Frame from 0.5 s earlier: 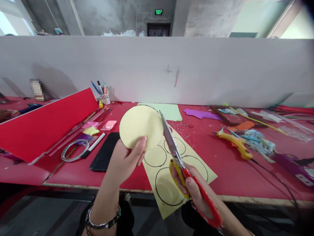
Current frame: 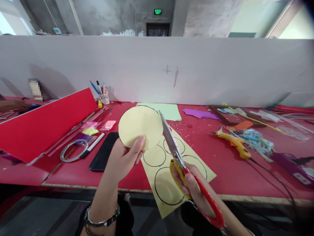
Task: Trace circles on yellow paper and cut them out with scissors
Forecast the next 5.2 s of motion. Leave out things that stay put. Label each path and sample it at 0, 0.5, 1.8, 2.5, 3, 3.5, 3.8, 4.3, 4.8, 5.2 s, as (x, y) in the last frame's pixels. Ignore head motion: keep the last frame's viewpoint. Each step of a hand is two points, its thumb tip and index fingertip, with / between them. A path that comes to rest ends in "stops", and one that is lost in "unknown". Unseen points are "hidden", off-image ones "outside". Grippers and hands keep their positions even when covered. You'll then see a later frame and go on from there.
large yellow paper circle: (141, 128) (139, 128) (140, 133) (140, 132) (141, 127) (145, 132) (142, 132) (140, 132) (137, 131) (139, 134)
left hand: (143, 137)/(139, 156) (141, 138)/(137, 157) (140, 143)/(131, 162) (139, 141)/(131, 159) (140, 133)/(146, 148) (147, 137)/(148, 150) (142, 137)/(143, 154) (140, 135)/(139, 159) (137, 136)/(136, 153) (138, 139)/(134, 151)
right hand: (183, 173)/(180, 181) (182, 167)/(181, 179) (187, 177)/(184, 180) (185, 175)/(185, 180) (186, 174)/(185, 180) (188, 182)/(183, 179) (188, 179)/(184, 180) (186, 177)/(185, 181) (185, 182)/(184, 180) (183, 178)/(181, 180)

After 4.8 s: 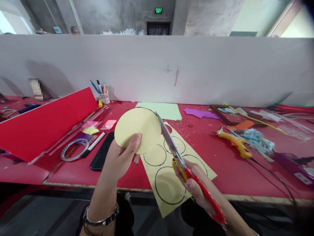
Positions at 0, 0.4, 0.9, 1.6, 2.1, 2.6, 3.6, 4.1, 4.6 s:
left hand: (138, 136)/(136, 152) (138, 138)/(134, 151) (137, 137)/(136, 150) (137, 136)/(134, 150) (138, 140)/(130, 155) (137, 140)/(131, 153) (133, 131)/(129, 147) stops

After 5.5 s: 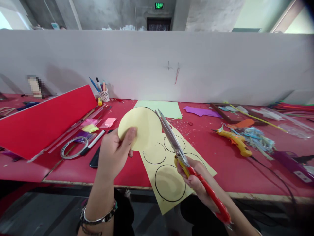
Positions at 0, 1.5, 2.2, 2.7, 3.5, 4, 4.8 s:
red and yellow handled scissors: (181, 156) (182, 158) (180, 158) (182, 157) (187, 148) (187, 148) (189, 150)
large yellow paper circle: (140, 129) (140, 131) (138, 130) (141, 130) (152, 122) (152, 121) (157, 121)
left hand: (134, 129)/(132, 142) (133, 129)/(131, 144) (133, 126)/(131, 140) (137, 127)/(134, 141) (150, 119)/(143, 129) (150, 118)/(145, 128) (153, 118)/(149, 128)
right hand: (187, 178)/(185, 177) (187, 176)/(187, 179) (190, 186)/(184, 178) (194, 180)/(186, 177) (191, 164)/(191, 166) (188, 162)/(190, 164) (196, 161)/(191, 168)

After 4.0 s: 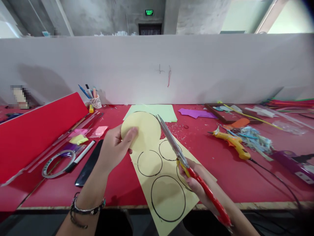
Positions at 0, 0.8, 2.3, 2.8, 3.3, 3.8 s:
red and yellow handled scissors: (182, 159) (184, 162) (181, 164) stops
left hand: (138, 128)/(134, 140) (141, 129)/(138, 140) (134, 128)/(131, 136) (135, 129)/(132, 134) (131, 124)/(132, 128) (135, 126)/(133, 133)
right hand: (182, 179)/(186, 178) (190, 179)/(187, 183) (192, 188)/(188, 187) (188, 180)/(189, 188) (184, 176)/(189, 187) (187, 184)/(185, 186)

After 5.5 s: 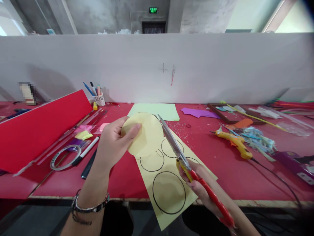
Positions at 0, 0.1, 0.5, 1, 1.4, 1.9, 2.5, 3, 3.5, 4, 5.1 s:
red and yellow handled scissors: (183, 161) (183, 161) (182, 161) (183, 162) (183, 161) (182, 162) (182, 163) (181, 164) (182, 165) (182, 165) (187, 153)
large yellow paper circle: (142, 134) (142, 135) (141, 135) (143, 137) (144, 137) (142, 136) (139, 136) (139, 138) (138, 139) (137, 140) (142, 124)
left hand: (140, 125)/(137, 130) (139, 125)/(135, 133) (140, 125)/(137, 133) (140, 128)/(138, 133) (141, 128)/(139, 133) (138, 124)/(137, 128) (135, 124)/(136, 124) (136, 126)/(136, 127) (137, 124)/(135, 123) (134, 125)/(134, 124) (133, 124)/(133, 129)
right hand: (190, 183)/(187, 180) (189, 183)/(187, 180) (188, 183)/(187, 181) (190, 182)/(187, 182) (188, 181)/(189, 183) (188, 181)/(190, 183) (186, 180)/(190, 183) (190, 186)/(186, 182) (186, 182)/(189, 184) (185, 182)/(189, 184) (188, 160)/(190, 173)

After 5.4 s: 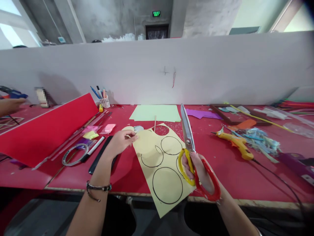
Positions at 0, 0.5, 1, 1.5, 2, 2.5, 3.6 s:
red and yellow handled scissors: (190, 146) (200, 144) (207, 142) (206, 140) (208, 140) (203, 139) (205, 141)
large yellow paper circle: (145, 141) (154, 158) (173, 153) (126, 130) (161, 137) (177, 148) (185, 152)
yellow sheet with traced circles: (167, 161) (173, 164) (185, 153) (188, 152) stops
left hand: (139, 138)/(137, 141) (147, 159)/(145, 162) (165, 152)/(163, 156) (123, 126)/(121, 124) (154, 138)/(148, 140) (174, 149)/(172, 148) (181, 152)/(179, 150)
right hand: (189, 152)/(187, 166) (197, 148)/(192, 162) (207, 146)/(197, 158) (204, 147)/(196, 158) (188, 148)/(192, 152) (182, 149)/(191, 152) (185, 147)/(188, 152)

